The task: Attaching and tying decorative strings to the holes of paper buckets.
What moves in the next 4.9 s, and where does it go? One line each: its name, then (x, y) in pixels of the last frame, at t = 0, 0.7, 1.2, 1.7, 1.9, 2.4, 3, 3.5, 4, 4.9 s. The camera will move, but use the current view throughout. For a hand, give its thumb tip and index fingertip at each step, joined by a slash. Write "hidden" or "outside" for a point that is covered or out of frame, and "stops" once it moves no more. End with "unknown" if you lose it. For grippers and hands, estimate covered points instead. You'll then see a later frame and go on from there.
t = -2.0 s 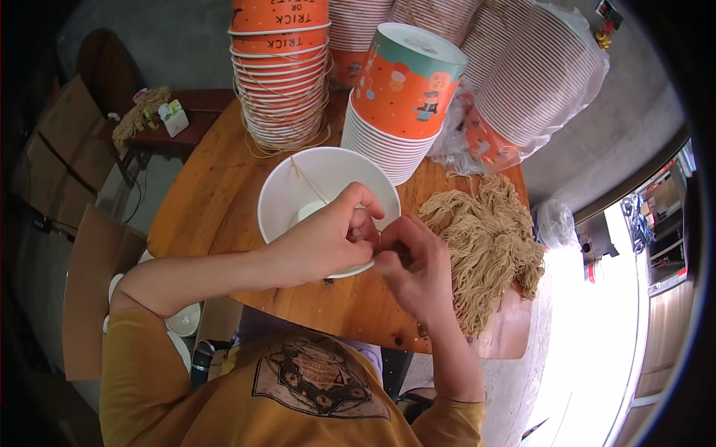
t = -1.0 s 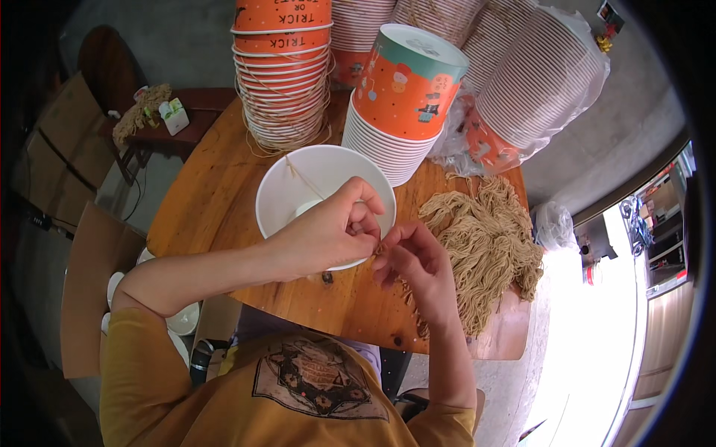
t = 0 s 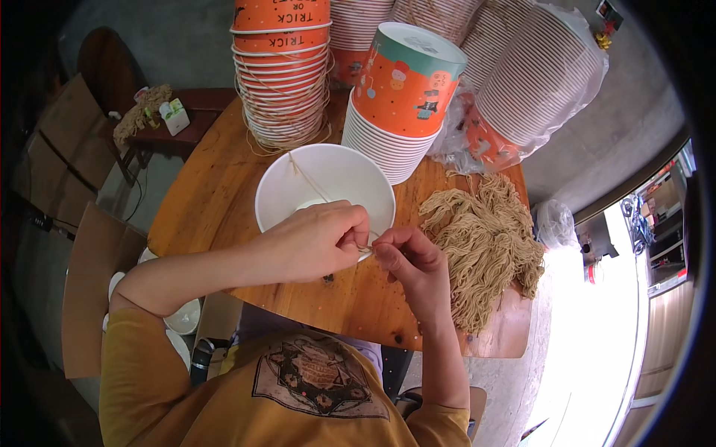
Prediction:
orange Halloween paper bucket: (324, 205) (325, 205) (327, 201) (330, 199) (333, 198) (330, 199) (347, 212) (221, 180) outside (281, 3)
tan twine string: (327, 201) (328, 202) (333, 196) (343, 197) (341, 185) (336, 186) (318, 222) hidden hidden hidden
left hand: (352, 249)/(352, 240) (354, 246)/(355, 240) (356, 247)/(357, 234) (308, 258)/(320, 250) (313, 245)/(318, 236) (329, 254)/(318, 253) (292, 268)/(323, 267) (143, 124)/(143, 92) (112, 183)/(116, 172) (370, 170)/(375, 133)
right hand: (381, 246)/(378, 243) (377, 262)/(384, 246) (393, 267)/(398, 253) (356, 228)/(358, 223) (342, 220)/(346, 221) (350, 212)/(353, 215) (330, 215)/(332, 215) (283, 129)/(291, 136) outside (429, 41)/(440, 40)

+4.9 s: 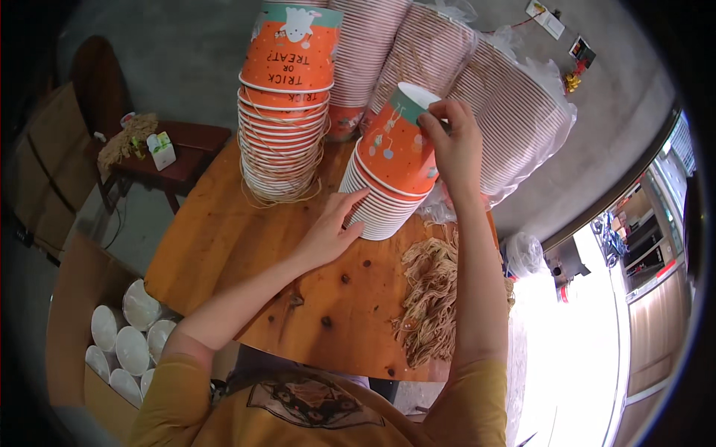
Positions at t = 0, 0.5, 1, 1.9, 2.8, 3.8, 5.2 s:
orange Halloween paper bucket: (405, 140) (512, 161) (380, 256) (372, 251) (372, 251) (341, 249) (344, 249)
tan twine string: hidden hidden hidden (393, 300) (402, 312) (364, 292) (370, 289)
left hand: (362, 227)/(366, 193) (421, 233)/(422, 193) (366, 281)/(380, 269) (376, 316)/(402, 290) (390, 323)/(377, 312) (347, 290)/(353, 276) (350, 285)/(351, 274)
right hand: (424, 116)/(432, 115) (563, 218)/(563, 212) (433, 303)/(431, 294) (389, 317)/(390, 305) (387, 334)/(390, 320) (369, 301)/(368, 294) (369, 295)/(375, 297)

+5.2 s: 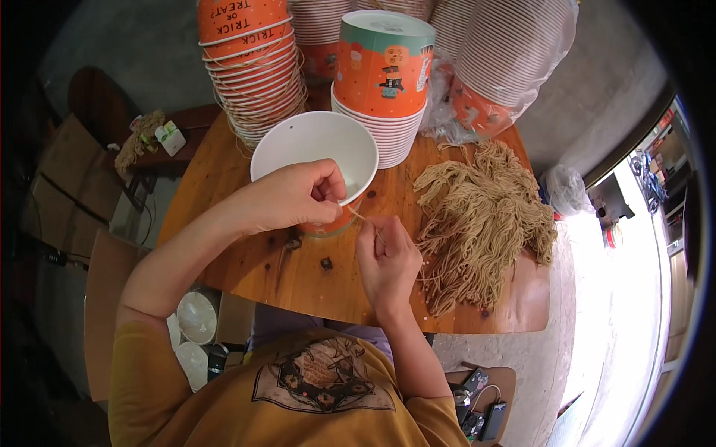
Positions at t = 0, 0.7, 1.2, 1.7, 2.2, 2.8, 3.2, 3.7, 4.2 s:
orange Halloween paper bucket: (315, 171) (322, 164) (325, 167) (324, 167) (312, 183) (313, 186) (317, 188) (316, 188) (303, 187)
tan twine string: (365, 219) (355, 230) (344, 237) (362, 212) (345, 201) (351, 204) (356, 207) (362, 214) (358, 214)
left hand: (336, 215)/(337, 203) (342, 230)/(351, 215) (331, 239)/(327, 230) (329, 203)/(333, 189) (310, 186)/(331, 171) (320, 204)/(343, 190) (325, 206)/(349, 192) (341, 203)/(355, 201) (347, 210)/(338, 212)
right hand: (365, 227)/(372, 228) (358, 237)/(361, 241) (347, 242)/(346, 244) (360, 218)/(366, 221) (346, 210)/(354, 207) (351, 216)/(360, 211) (356, 219)/(364, 216) (361, 224)/(367, 222) (369, 226)/(376, 222)

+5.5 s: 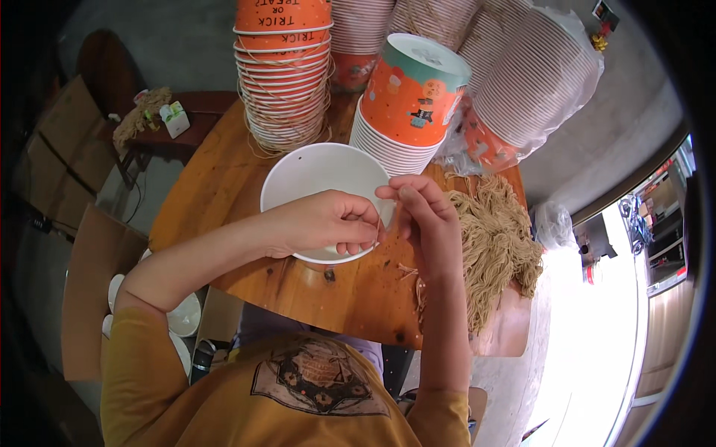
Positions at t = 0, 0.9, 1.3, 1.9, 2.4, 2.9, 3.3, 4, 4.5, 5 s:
tan twine string: (390, 219) (376, 226) (370, 226) (366, 228) stops
left hand: (377, 237)/(375, 245) (370, 235)/(378, 231) (363, 230)/(376, 211) (355, 231)/(360, 222) (361, 228)/(357, 223) (358, 230)/(358, 225) (356, 225)/(368, 215) (368, 221)/(363, 224) (360, 234)/(361, 226) (359, 240)/(362, 226)
right hand: (407, 189)/(394, 185) (395, 241)/(392, 234) (377, 234)/(384, 227) (370, 241)/(380, 237) (367, 242)/(379, 241) (366, 243)/(379, 241) (374, 235)/(378, 239) (378, 231)/(375, 232) stops

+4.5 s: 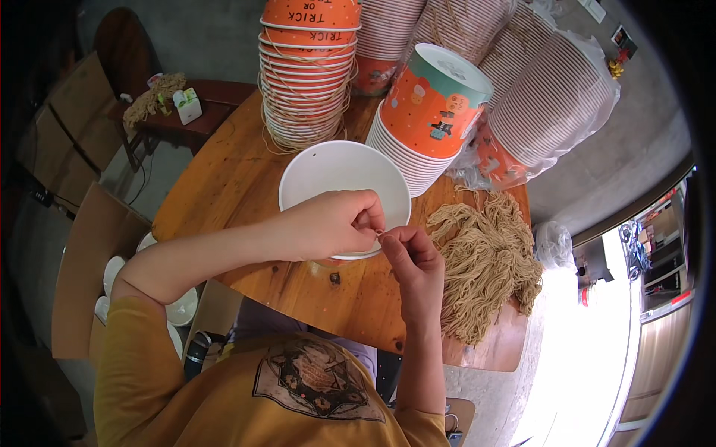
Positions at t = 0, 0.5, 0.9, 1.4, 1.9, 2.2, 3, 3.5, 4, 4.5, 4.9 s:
tan twine string: (379, 235) (379, 238) (386, 240) (391, 236) (387, 236) (387, 236) (385, 234) (385, 234) (392, 234) stops
left hand: (373, 240)/(375, 233) (372, 245)/(376, 233) (375, 248)/(384, 241) (379, 242)/(382, 237) (378, 237)/(375, 232) (378, 236)/(378, 233) (375, 240)/(374, 231) (374, 233)/(373, 228) (382, 235)/(391, 207) (389, 235)/(392, 204) (389, 237)/(388, 208)
right hand: (387, 240)/(386, 238) (387, 236)/(390, 238) (393, 237)/(396, 238) (398, 240)/(400, 240) (393, 243)/(395, 242) (390, 242)/(395, 241) (387, 242)/(393, 241) (387, 240)/(393, 241) (398, 238)/(403, 237) (403, 247)/(407, 235) (401, 246)/(406, 237)

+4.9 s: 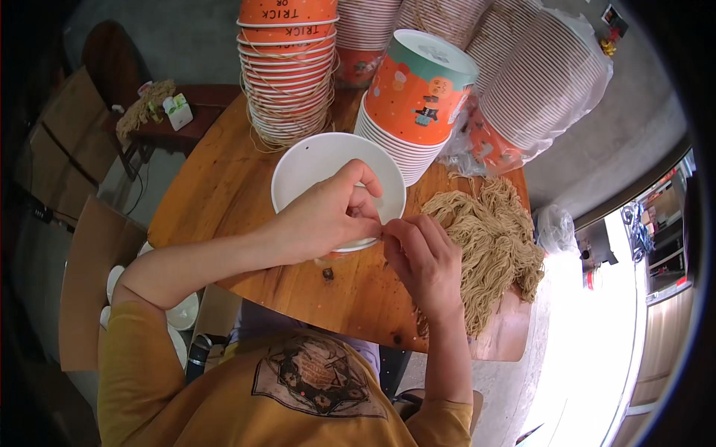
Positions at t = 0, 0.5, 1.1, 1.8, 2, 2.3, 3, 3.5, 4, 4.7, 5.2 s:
left hand: (376, 229)/(374, 199) (370, 235)/(380, 208) (373, 235)/(381, 208) (373, 234)/(380, 208) (373, 234)/(381, 205) (372, 234)/(382, 206) (373, 239)/(376, 223) (368, 232)/(366, 231) (371, 233)/(374, 238) stops
right hand: (390, 238)/(393, 228) (382, 234)/(384, 234) (392, 231)/(388, 235) (399, 236)/(397, 235) (391, 243)/(394, 241) (381, 242)/(385, 239) (385, 238)/(385, 234) (386, 238)/(384, 234) (381, 241)/(393, 234) (388, 239)/(393, 238) (380, 240)/(383, 238)

